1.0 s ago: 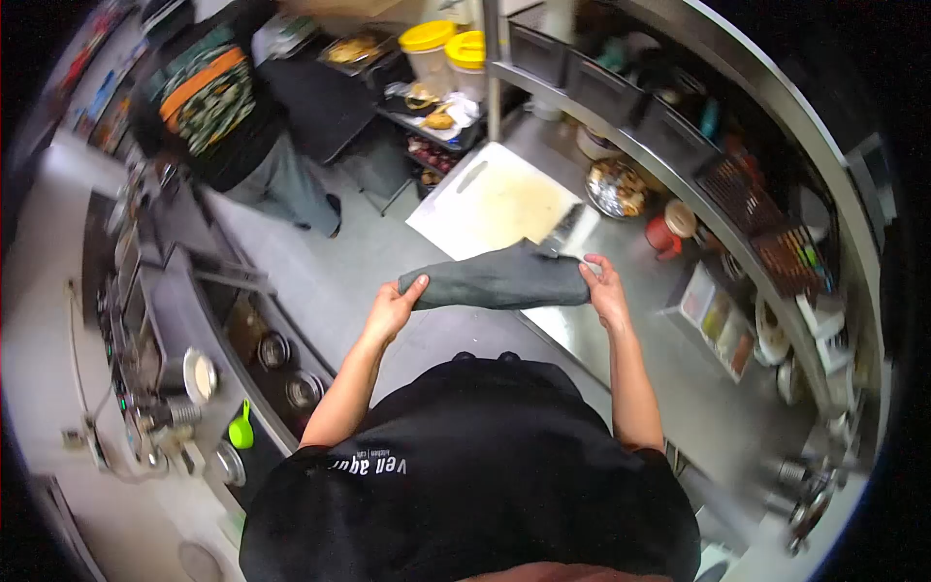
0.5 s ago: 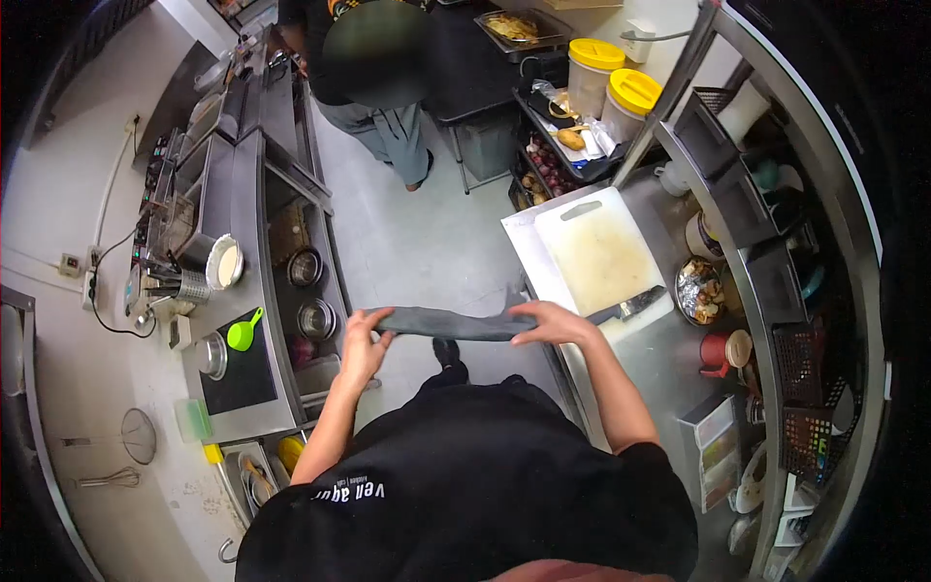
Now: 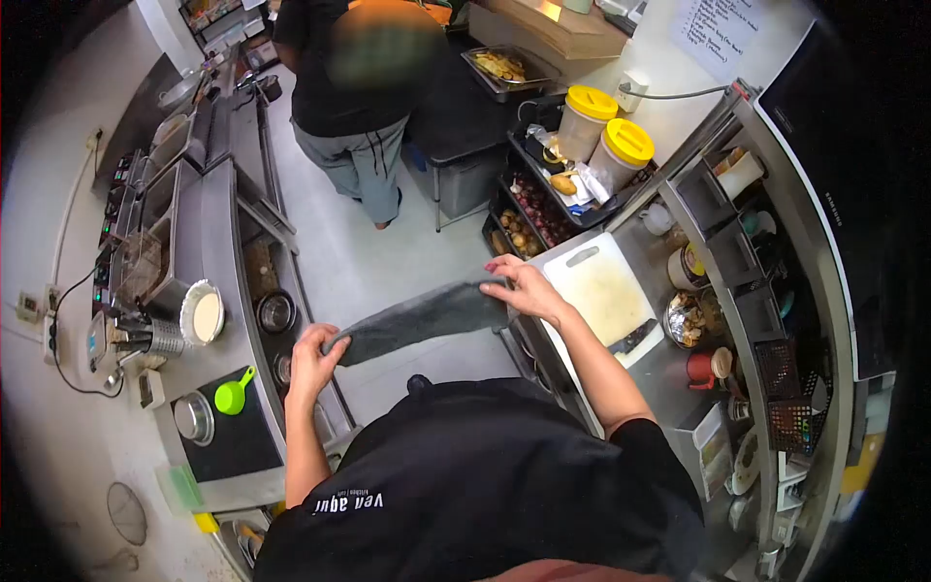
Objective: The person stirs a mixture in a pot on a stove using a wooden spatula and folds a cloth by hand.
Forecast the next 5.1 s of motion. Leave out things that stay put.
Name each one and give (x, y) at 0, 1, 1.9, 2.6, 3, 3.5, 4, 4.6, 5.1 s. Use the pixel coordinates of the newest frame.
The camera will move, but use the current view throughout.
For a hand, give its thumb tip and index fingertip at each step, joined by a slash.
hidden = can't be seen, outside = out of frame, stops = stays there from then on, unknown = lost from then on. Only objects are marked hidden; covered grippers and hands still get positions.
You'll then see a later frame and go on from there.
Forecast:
gray cloth: (417, 319) (334, 236) (347, 122) (352, 95) (362, 109) (379, 114) (373, 126) (357, 140) (344, 142)
left hand: (347, 341)/(335, 339) (329, 238)/(306, 199) (317, 133)/(334, 133) (322, 95)/(347, 95) (332, 105)/(356, 105) (348, 112)/(373, 109) (368, 127)/(374, 127) (335, 126)/(359, 125) (333, 131)/(343, 137)
right hand: (486, 288)/(492, 278) (324, 215)/(316, 207) (356, 92)/(355, 91) (375, 73)/(372, 74) (492, 8)/(497, 4) (560, 29)/(567, 20) stops

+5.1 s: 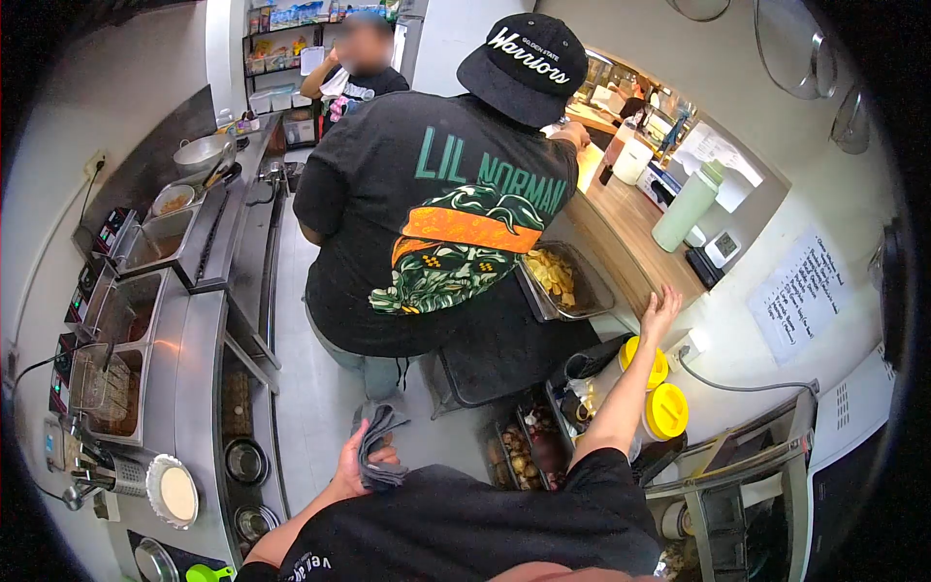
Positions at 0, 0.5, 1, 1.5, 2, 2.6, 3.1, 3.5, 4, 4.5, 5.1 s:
gray cloth: (378, 444) (378, 448) (377, 443) (385, 446) (388, 443) (383, 447) (391, 449) (416, 451) stops
left hand: (364, 416)/(378, 439) (367, 422)/(380, 435) (373, 435)/(384, 443) (373, 422)/(388, 442) (386, 436)/(395, 443) (383, 435)/(382, 452) (379, 427)/(391, 441) (393, 435)/(419, 434) (402, 447)/(418, 447) (407, 451)/(418, 449) (403, 438)/(413, 454)

